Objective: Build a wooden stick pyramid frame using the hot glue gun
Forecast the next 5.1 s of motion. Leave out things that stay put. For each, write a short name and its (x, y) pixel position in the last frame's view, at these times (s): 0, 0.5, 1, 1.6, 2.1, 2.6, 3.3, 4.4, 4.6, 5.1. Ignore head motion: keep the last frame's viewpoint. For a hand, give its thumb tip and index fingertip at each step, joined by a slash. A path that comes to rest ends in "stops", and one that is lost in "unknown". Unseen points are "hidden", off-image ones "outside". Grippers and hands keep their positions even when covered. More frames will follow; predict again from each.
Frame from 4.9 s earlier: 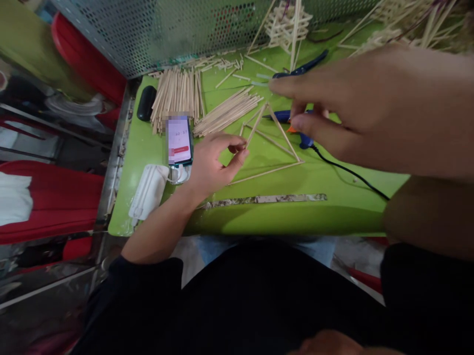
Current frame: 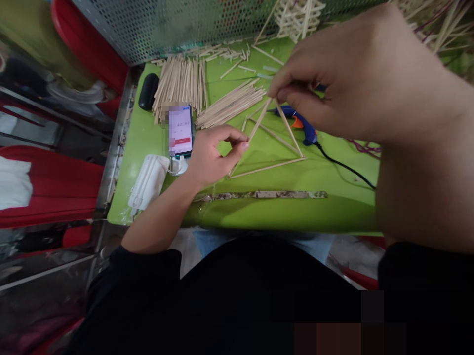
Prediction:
right hand: (296, 82)/(279, 102) (294, 77)/(287, 112) unknown

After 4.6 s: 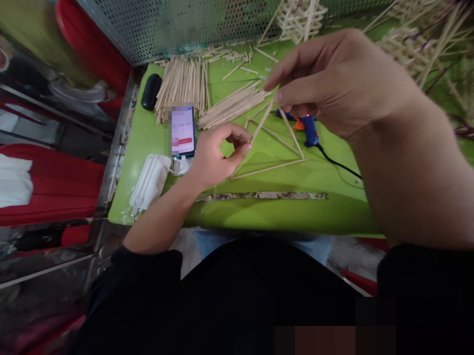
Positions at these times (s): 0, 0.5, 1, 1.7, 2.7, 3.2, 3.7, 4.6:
left hand: (252, 145)/(251, 142) (251, 145)/(250, 142) (248, 145)/(250, 144) (247, 145)/(250, 144) (247, 145)/(249, 145) (247, 146)/(249, 144) (235, 127)/(234, 134) (241, 147)/(237, 147)
right hand: (270, 108)/(266, 90) (279, 95)/(268, 81) (302, 89)/(287, 103) (294, 94)/(287, 102) (292, 100)/(293, 113) (297, 106)/(313, 121) unknown

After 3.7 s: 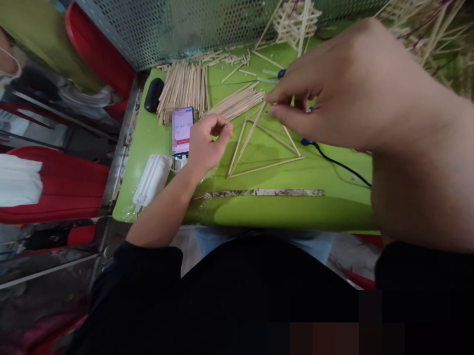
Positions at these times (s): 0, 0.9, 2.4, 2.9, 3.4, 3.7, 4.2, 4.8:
wooden stick pyramid frame: (261, 139) (261, 140) (263, 139) (263, 140) (266, 134) (267, 128) (264, 124) (266, 108)
left hand: (232, 127)/(231, 134) (240, 146)/(235, 146) (238, 145)/(235, 147) (238, 143)/(235, 145) (238, 140)/(236, 138) (236, 137)/(235, 134) (232, 131)/(232, 130) (236, 130)/(234, 132)

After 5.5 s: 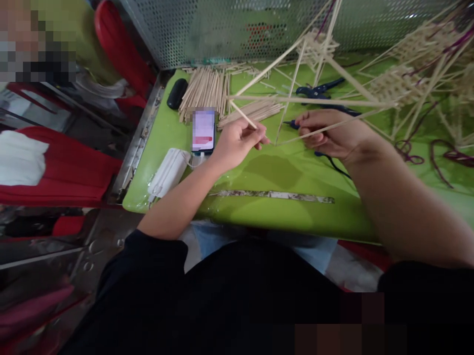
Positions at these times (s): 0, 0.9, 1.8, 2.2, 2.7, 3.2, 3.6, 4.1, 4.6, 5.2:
wooden stick pyramid frame: (304, 87) (301, 94) (302, 116) (305, 122) (307, 121) (310, 121) (313, 122) stops
left hand: (266, 130)/(264, 132) (263, 125)/(258, 132) (263, 126)/(262, 141) (243, 103)/(254, 136) (199, 89)/(228, 117) (170, 98)/(194, 124) (233, 143)/(239, 141) (261, 130)/(256, 116) (251, 101)/(248, 113) (128, 62)/(147, 80)
right hand: (297, 127)/(298, 123) (351, 92)/(336, 106) (342, 98)/(340, 111) (344, 95)/(337, 113) unknown

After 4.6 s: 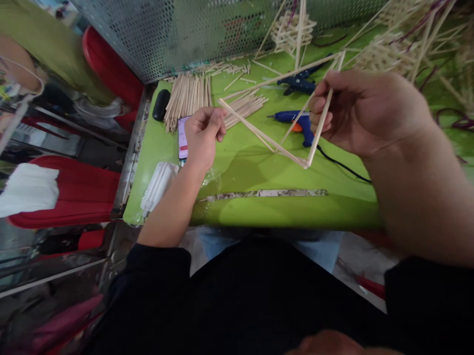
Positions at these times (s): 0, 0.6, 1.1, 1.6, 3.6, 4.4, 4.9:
wooden stick pyramid frame: (287, 116) (290, 115) (290, 115) (288, 115) (293, 110) (294, 119) (315, 117)
left hand: (219, 106)/(223, 116) (85, 93)/(108, 106) (230, 140)/(231, 153) (267, 182)/(267, 187) (202, 273)/(193, 242) (226, 178)/(224, 170) (232, 146)/(224, 151)
right hand: (324, 78)/(321, 95) (327, 76)/(325, 92) (327, 77)/(326, 91) (324, 78)/(325, 91) (326, 81)/(330, 98) (325, 90)/(330, 99) (327, 89)/(330, 91)

